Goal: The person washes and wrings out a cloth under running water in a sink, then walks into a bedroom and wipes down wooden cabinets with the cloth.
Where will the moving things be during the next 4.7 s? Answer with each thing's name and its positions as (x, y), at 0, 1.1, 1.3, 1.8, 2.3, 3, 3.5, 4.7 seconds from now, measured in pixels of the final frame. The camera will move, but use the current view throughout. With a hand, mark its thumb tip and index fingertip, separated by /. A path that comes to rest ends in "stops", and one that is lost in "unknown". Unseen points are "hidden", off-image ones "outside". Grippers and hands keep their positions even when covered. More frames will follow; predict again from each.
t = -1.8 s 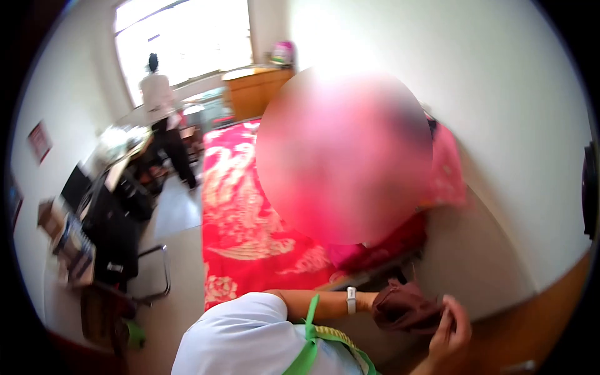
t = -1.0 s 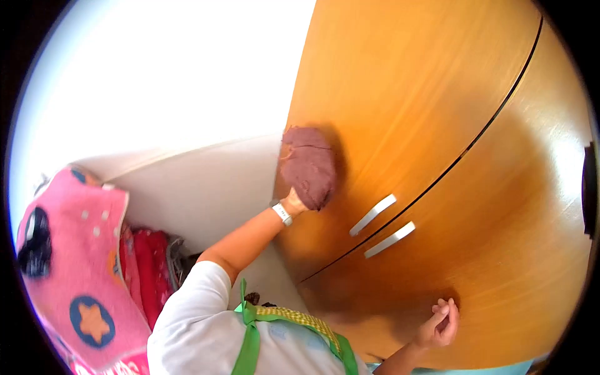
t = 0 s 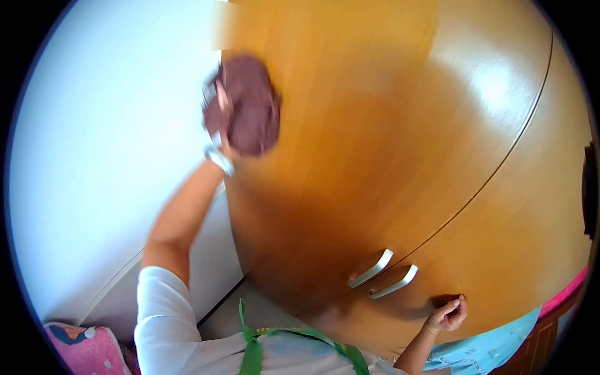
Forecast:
brown cleaning cloth: (246, 105) (510, 221) (530, 237) (570, 226) (555, 266) (538, 297) hidden (474, 342)

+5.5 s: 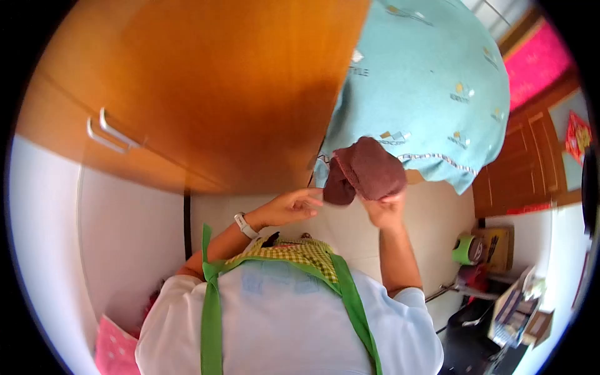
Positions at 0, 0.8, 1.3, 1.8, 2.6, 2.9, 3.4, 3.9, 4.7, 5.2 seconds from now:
brown cleaning cloth: (366, 172) (264, 165) (183, 149) (187, 216) (135, 210) (139, 221) (60, 196) (90, 212) (85, 209) (197, 226)
left hand: (313, 211)/(323, 190) (221, 234)/(225, 229) (231, 260)/(234, 256) (222, 272)/(224, 268) (164, 287)/(166, 284) (163, 296)/(165, 294) (151, 290)/(153, 287) (147, 288)/(149, 285) (188, 287)/(190, 288) (214, 283)/(215, 283)
right hand: (361, 191)/(367, 164) (260, 174)/(244, 166) (178, 163)/(175, 157) (179, 217)/(179, 218) (138, 218)/(134, 213) (138, 225)/(138, 224) (60, 201)/(54, 199) (82, 209)/(78, 203) (81, 213)/(80, 210) (188, 228)/(191, 224)

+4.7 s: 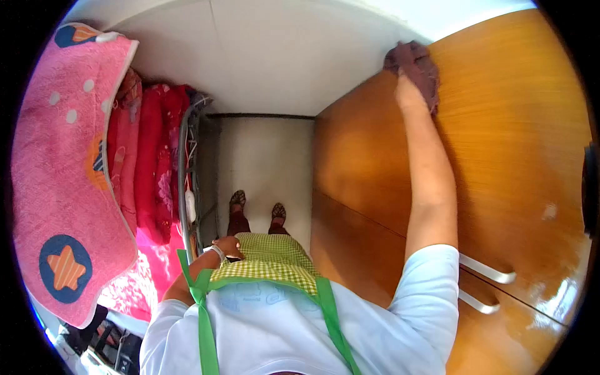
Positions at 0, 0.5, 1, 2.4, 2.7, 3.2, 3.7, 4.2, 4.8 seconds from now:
brown cleaning cloth: (414, 71) (319, 225) (328, 104) (293, 177) (307, 134) (325, 129) (306, 189) (299, 220) (300, 204)
left hand: (243, 254)/(237, 247) (247, 259)/(246, 258) (251, 192)/(252, 191) (263, 176)/(264, 176) (266, 177)/(267, 178) (270, 188)/(271, 187) (267, 214)/(268, 213) (270, 235)/(271, 234) (283, 229)/(284, 229)
right hand: (407, 50)/(409, 46) (313, 204)/(316, 205) (324, 117)/(323, 108) (293, 174)/(294, 172) (304, 141)/(304, 136) (322, 135)/(325, 129) (304, 190)/(304, 189) (301, 214)/(303, 209) (299, 209)/(299, 204)

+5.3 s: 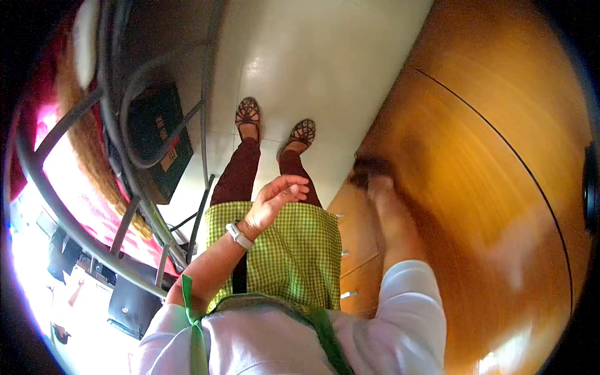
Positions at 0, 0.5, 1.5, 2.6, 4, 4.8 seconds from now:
brown cleaning cloth: (371, 171) (416, 302) outside outside (322, 345) hidden
left hand: (296, 185)/(305, 180) outside unknown
right hand: (374, 158)/(377, 146) (397, 324)/(404, 303) outside outside (321, 349)/(323, 345) (325, 333)/(323, 331)

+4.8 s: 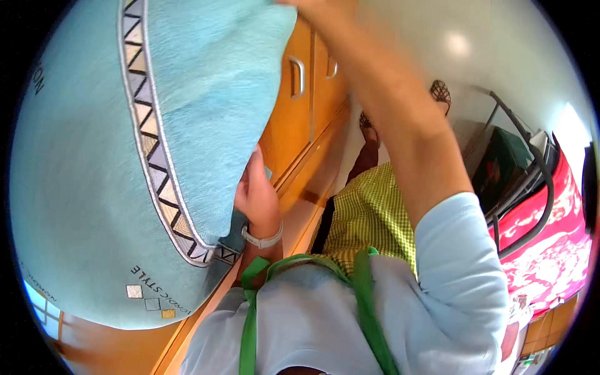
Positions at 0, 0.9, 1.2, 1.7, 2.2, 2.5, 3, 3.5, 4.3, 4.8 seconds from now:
brown cleaning cloth: hidden (330, 8) outside (342, 67) outside (359, 60) (356, 17) (368, 49) (373, 71) hidden
left hand: (254, 140)/(248, 129) (310, 95)/(296, 85) (310, 73)/(292, 64) (327, 49)/(303, 34) (327, 33)/(313, 15) (355, 54)/(349, 39) (365, 30)/(361, 16) (355, 27)/(358, 21) (367, 10)/(370, 6) unknown
right hand: outside outside outside (339, 75)/(338, 68) outside (354, 55)/(359, 57) (356, 26)/(357, 23) (365, 48)/(367, 53) (369, 73)/(370, 76) unknown

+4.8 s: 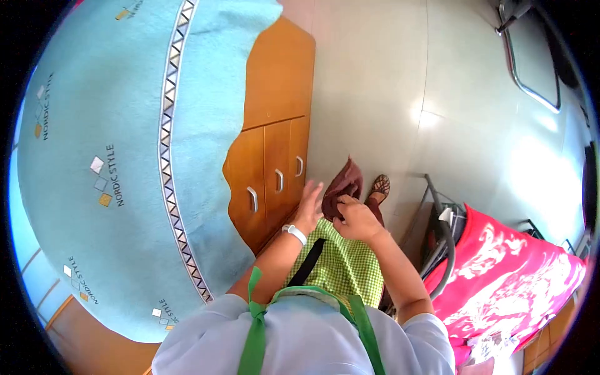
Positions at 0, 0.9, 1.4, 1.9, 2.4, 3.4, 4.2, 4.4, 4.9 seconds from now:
brown cleaning cloth: (342, 188) (260, 22) outside outside (304, 13) (306, 25) outside hidden hidden
left hand: (319, 183)/(319, 180) (254, 34)/(252, 39) outside (276, 15)/(273, 17) (297, 32)/(295, 33) (300, 39)/(297, 40) outside unknown
right hand: (336, 217)/(339, 207) (254, 30)/(260, 19) outside (261, 29)/(258, 22) (302, 15)/(306, 8) (306, 23)/(309, 21) outside unknown

